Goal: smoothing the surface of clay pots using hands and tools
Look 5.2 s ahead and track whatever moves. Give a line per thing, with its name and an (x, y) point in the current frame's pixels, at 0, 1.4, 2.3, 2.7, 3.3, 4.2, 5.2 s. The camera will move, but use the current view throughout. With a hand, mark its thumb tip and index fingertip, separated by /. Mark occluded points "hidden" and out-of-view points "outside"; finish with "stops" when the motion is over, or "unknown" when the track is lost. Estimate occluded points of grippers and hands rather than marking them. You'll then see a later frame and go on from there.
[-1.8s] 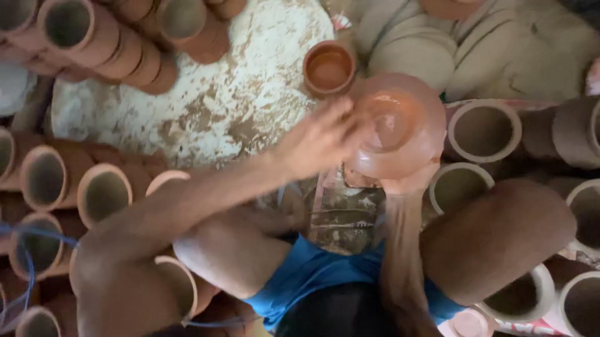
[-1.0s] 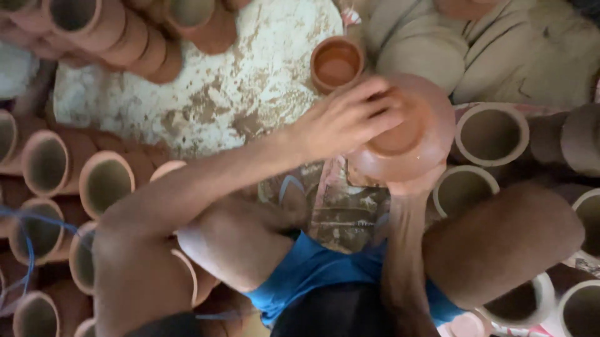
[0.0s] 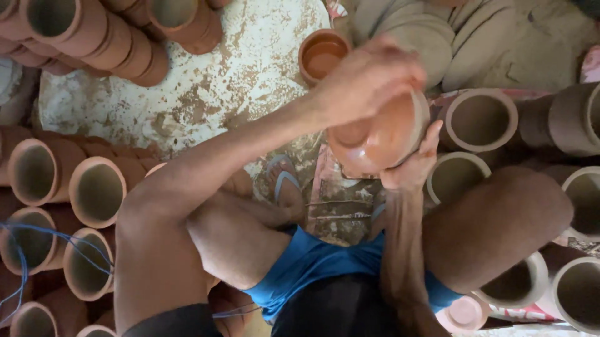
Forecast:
red-coated clay pot: (380, 129) (415, 122) (371, 139) (358, 150) (359, 149) (358, 139) (355, 142)
orange-stained wiping cloth: (398, 89) hidden (351, 105) hidden hidden hidden hidden
left hand: (405, 91)/(415, 85) (371, 146)/(394, 140) (351, 112)/(360, 104) (368, 139)/(378, 133) (370, 157)/(379, 150) (357, 189)/(371, 185) (363, 153)/(376, 143)
right hand: (400, 142)/(429, 111) (456, 138)/(443, 108) (432, 128)/(387, 117) (422, 134)/(363, 129) (369, 153)/(377, 133) (434, 130)/(377, 119) (429, 133)/(369, 127)

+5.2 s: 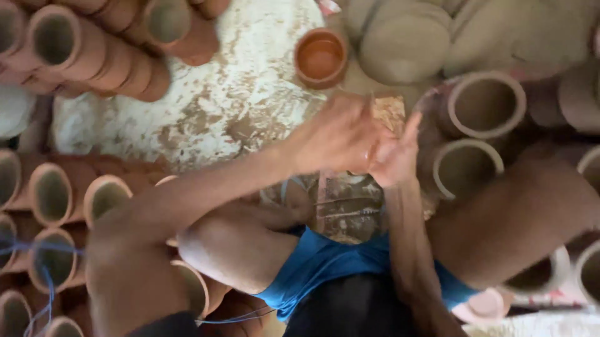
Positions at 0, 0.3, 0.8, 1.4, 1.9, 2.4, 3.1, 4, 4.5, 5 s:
red-coated clay pot: (349, 133) (348, 132) (351, 128) (355, 123) (354, 128) (345, 122) (349, 133) (346, 121) (344, 122) (356, 123)
left hand: (355, 143)/(366, 132) (355, 115)/(372, 105) (348, 127)/(369, 119) (349, 146)/(365, 141) (350, 170)/(364, 162) (359, 153)/(374, 147) (369, 96)/(377, 92) (344, 155)/(359, 152) (344, 163)/(360, 152) (331, 156)/(345, 153)
right hand: (422, 117)/(362, 117) (408, 129)/(358, 121) (410, 119)/(359, 111) (421, 119)/(364, 111) (428, 122)/(367, 109) (419, 127)/(363, 128) (420, 132)/(361, 125) (384, 130)/(368, 121) (422, 114)/(353, 104) (428, 113)/(375, 109)

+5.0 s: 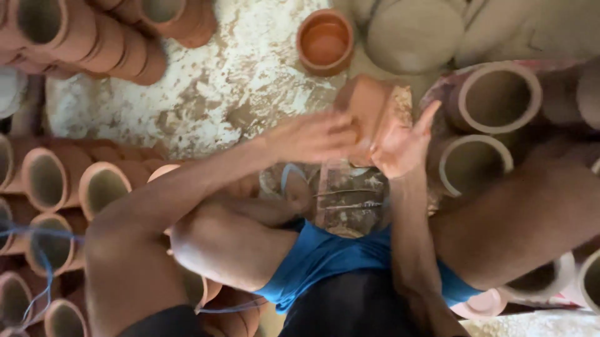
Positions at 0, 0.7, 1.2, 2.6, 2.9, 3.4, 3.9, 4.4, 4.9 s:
red-coated clay pot: (364, 114) (363, 114) (358, 132) (378, 112) (397, 118) (384, 114) (388, 121) (389, 118) (386, 107)
orange-stained wiping cloth: hidden hidden hidden (334, 39) (324, 61) (337, 83) (419, 100) (361, 118) (362, 77)
left hand: (337, 148)/(352, 145) (358, 139)/(376, 131) (363, 114)/(374, 106) (342, 42)/(350, 37) (334, 60)/(340, 57) (345, 68)/(351, 68) (408, 114)/(416, 111) (363, 134)/(369, 121) (366, 82)/(369, 80)
right hand: (440, 105)/(384, 100) (437, 112)/(369, 98) (434, 119)/(363, 111) (406, 96)/(370, 96) (368, 105)/(374, 104) (416, 81)/(427, 73) (405, 159)/(400, 142) (379, 154)/(387, 149) (381, 143)/(383, 117)

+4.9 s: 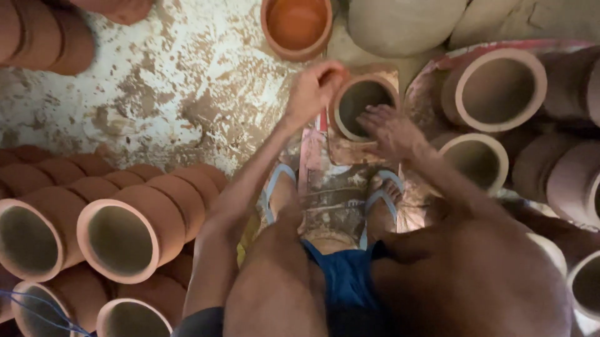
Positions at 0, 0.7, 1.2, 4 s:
red-coated clay pot: (364, 109) (372, 109) (369, 112) (74, 86)
orange-stained wiping cloth: (336, 77) (351, 83) hidden outside
left hand: (341, 84)/(344, 80) (354, 84)/(357, 76) (364, 99)/(376, 90) outside
right hand: (360, 150)/(361, 120) (359, 145)/(366, 111) (376, 150)/(382, 145) (116, 124)/(86, 108)

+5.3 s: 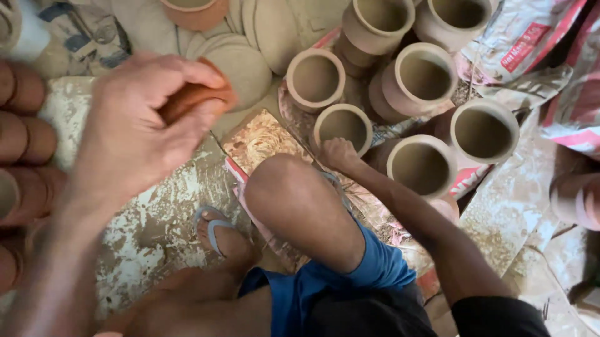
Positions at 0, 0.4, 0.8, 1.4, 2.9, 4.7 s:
orange-stained wiping cloth: (199, 95) (181, 113) (161, 118) (114, 117) (181, 126) (204, 139)
pale clay pot: (342, 132) (309, 136) (285, 98) (251, 127) (243, 160) (240, 150)
left hand: (218, 104)/(223, 84) (197, 124)/(193, 98) (171, 118)/(167, 95) (89, 102)/(101, 80) (192, 123)/(189, 113) (203, 141)/(209, 133)
right hand: (321, 154)/(328, 150) (320, 126)/(309, 136) (327, 80)/(296, 71) (307, 116)/(276, 92) (287, 136)/(257, 131) (258, 136)/(256, 132)

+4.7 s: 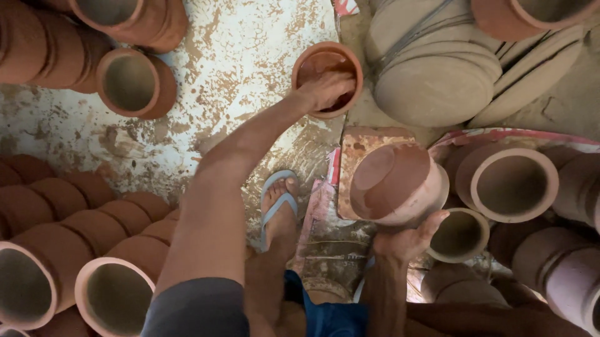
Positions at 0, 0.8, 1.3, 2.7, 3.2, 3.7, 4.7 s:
orange-stained wiping cloth: (343, 92) (341, 91) (332, 76) (342, 68) (339, 61) (343, 69) (346, 74)
pale clay pot: (398, 184) (397, 184) (400, 185) (408, 187) stops
left hand: (341, 94)/(353, 91) (330, 95)/(348, 86) (325, 86)/(332, 76) (347, 81)/(347, 68) (325, 73)/(328, 70) (331, 76)/(336, 72) (332, 79)/(338, 76)
right hand: (447, 215)/(427, 179) (446, 215)/(426, 180) (450, 214)/(425, 178) (457, 218)/(434, 180) stops

